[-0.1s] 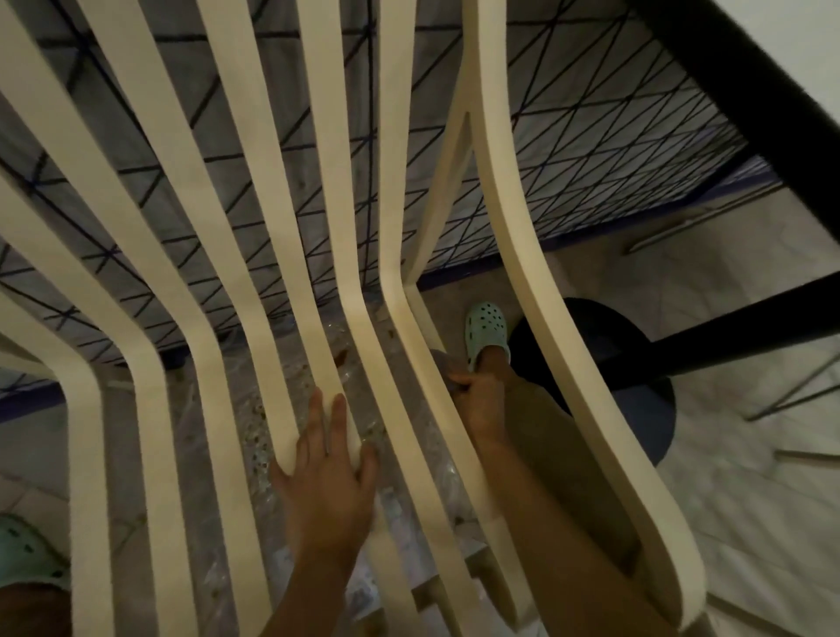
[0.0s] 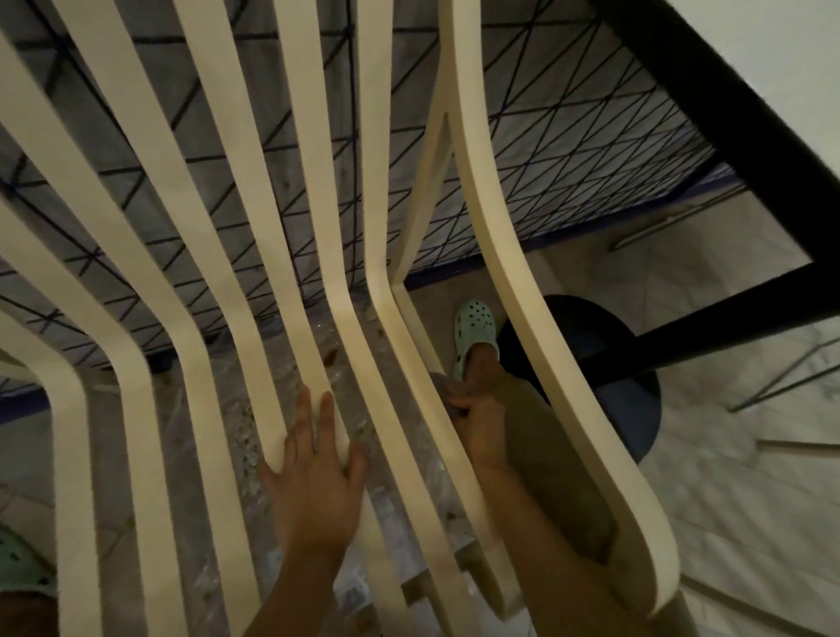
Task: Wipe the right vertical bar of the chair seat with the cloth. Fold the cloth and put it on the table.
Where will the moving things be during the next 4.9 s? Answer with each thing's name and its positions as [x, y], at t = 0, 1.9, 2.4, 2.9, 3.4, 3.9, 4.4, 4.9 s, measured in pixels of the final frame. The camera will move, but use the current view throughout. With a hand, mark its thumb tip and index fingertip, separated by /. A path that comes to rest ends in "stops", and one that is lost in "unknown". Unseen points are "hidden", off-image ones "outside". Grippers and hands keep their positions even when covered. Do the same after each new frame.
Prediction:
gray cloth: [446, 391] hidden [432, 338] [384, 572] outside outside outside outside
left hand: [355, 439]/[323, 394] [354, 421]/[322, 378] [350, 433]/[329, 387] [375, 566]/[352, 532] outside outside outside outside

